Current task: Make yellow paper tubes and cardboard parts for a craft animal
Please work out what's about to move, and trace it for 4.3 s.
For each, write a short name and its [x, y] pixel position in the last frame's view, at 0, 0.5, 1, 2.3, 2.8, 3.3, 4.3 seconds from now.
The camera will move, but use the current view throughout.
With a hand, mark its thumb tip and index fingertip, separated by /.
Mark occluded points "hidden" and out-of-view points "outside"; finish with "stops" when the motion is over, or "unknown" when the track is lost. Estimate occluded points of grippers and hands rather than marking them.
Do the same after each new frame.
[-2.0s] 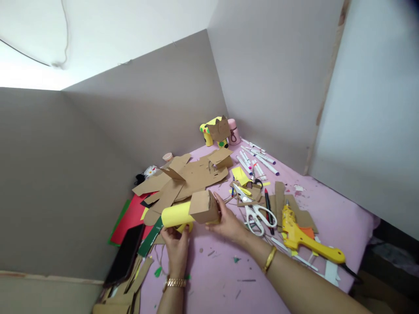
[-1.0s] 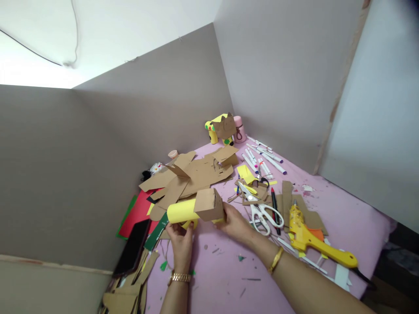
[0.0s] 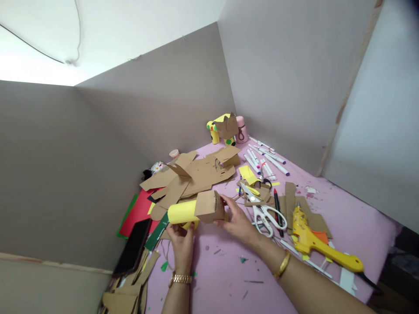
short yellow tube with cardboard lining: [190, 225] [189, 225] [189, 226] [186, 233] stops
left hand: [192, 222]/[178, 219] [191, 222]/[177, 218] [191, 223]/[179, 218] [182, 230]/[177, 220] [182, 230]/[176, 220] [189, 227]/[176, 219] [182, 229]/[177, 220]

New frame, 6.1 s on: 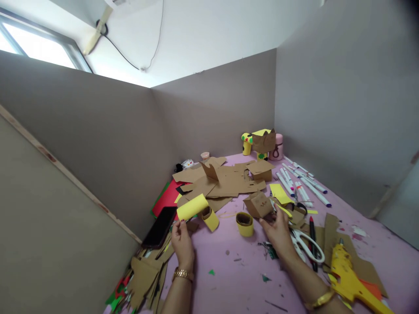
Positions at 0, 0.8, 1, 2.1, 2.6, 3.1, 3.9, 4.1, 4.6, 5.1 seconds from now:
long yellow paper tube: [192, 208] [191, 218] stops
short yellow paper tube: [245, 225] [238, 220] [233, 227] [233, 241] [233, 248] [234, 249] [236, 255] [237, 245] [237, 237] [237, 238]
rolled cardboard strip: [244, 218] [248, 218] [243, 228] [242, 243] [244, 253] [245, 254] [238, 249] [242, 234] [245, 226] hidden
left hand: [183, 221]/[184, 217] [227, 231]/[229, 228] [222, 226]/[226, 225] [225, 231]/[228, 230] [227, 233]/[232, 239] [230, 235]/[232, 241] [236, 239]/[240, 247] [227, 234]/[238, 240] [233, 239]/[236, 237] [240, 246]/[237, 241]

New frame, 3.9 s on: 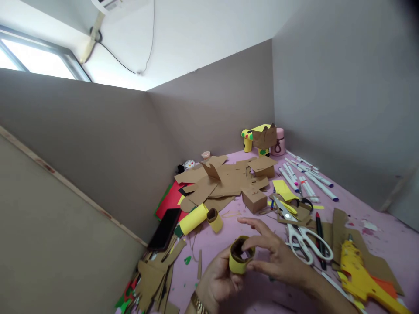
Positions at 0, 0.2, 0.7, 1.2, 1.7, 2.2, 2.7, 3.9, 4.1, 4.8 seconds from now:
short yellow paper tube: [240, 256] [240, 246] [240, 237] [240, 239] [243, 242] [242, 241] stops
rolled cardboard strip: [241, 249] [245, 235] [248, 226] hidden hidden hidden hidden hidden hidden hidden
left hand: [239, 240]/[243, 248] [229, 236]/[241, 241] [235, 241]/[238, 238] [242, 248]/[240, 242] [243, 246]/[242, 239] [244, 249]/[240, 235] [226, 241]/[233, 235] [241, 249]/[240, 236] [242, 248]/[240, 236] [234, 243]/[236, 238]
right hand: [246, 264]/[243, 252] [248, 248]/[253, 252] [248, 242]/[250, 243] [248, 237]/[241, 235] [249, 240]/[237, 231] [248, 246]/[235, 231] [248, 242]/[240, 226] [245, 244]/[236, 235] [246, 243]/[237, 233] [248, 237]/[241, 231]

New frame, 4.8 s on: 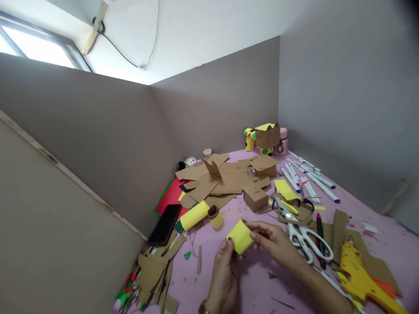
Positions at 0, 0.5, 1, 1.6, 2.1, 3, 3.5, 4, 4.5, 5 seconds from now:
short yellow paper tube: [240, 237] [240, 243] [239, 245] [243, 250] [247, 252] [230, 245] [240, 214] stops
rolled cardboard strip: hidden [241, 238] [239, 242] [243, 249] [247, 251] [253, 222] [264, 211] [262, 212] [246, 226] [241, 225]
left hand: [236, 239]/[237, 235] [250, 258]/[232, 223] [249, 251]/[232, 226] [247, 252]/[236, 231] [250, 256]/[240, 232] [239, 248]/[221, 225] [247, 222]/[231, 199] [246, 231]/[229, 211] [245, 232]/[240, 221] [238, 233]/[240, 232]
right hand: [250, 234]/[242, 228] [251, 250]/[236, 249] [249, 238]/[241, 229] [249, 244]/[243, 238] [251, 244]/[248, 247] [264, 217]/[265, 220] [273, 214]/[276, 212] [272, 211]/[273, 212] [259, 218]/[259, 220] [249, 229]/[248, 238]

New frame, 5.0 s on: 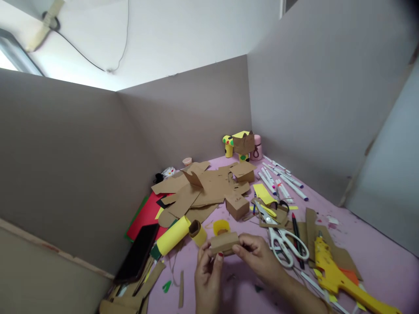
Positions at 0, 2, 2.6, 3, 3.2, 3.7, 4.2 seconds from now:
rolled cardboard strip: [225, 243] [225, 257] [236, 302] outside outside outside outside
notched cardboard sheet: [191, 186] [177, 191] [212, 242] [207, 282] [228, 294] outside outside
left hand: [222, 253]/[225, 251] [170, 200]/[172, 198] [219, 294]/[206, 267] outside/[209, 293] outside outside outside
right hand: [233, 246]/[233, 257] [237, 246]/[243, 262] [245, 271]/[254, 290] [258, 308]/[255, 298] outside outside outside

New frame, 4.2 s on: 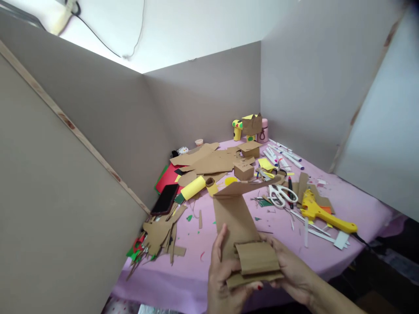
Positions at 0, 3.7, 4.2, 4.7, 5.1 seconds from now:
rolled cardboard strip: [257, 261] hidden hidden [243, 262] [241, 273]
notched cardboard sheet: [237, 218] [261, 291] [282, 282] [231, 248] [222, 237]
left hand: [255, 280]/[250, 270] [239, 264]/[230, 261] [251, 289]/[244, 262] [238, 272]/[230, 252] [231, 270]/[227, 247]

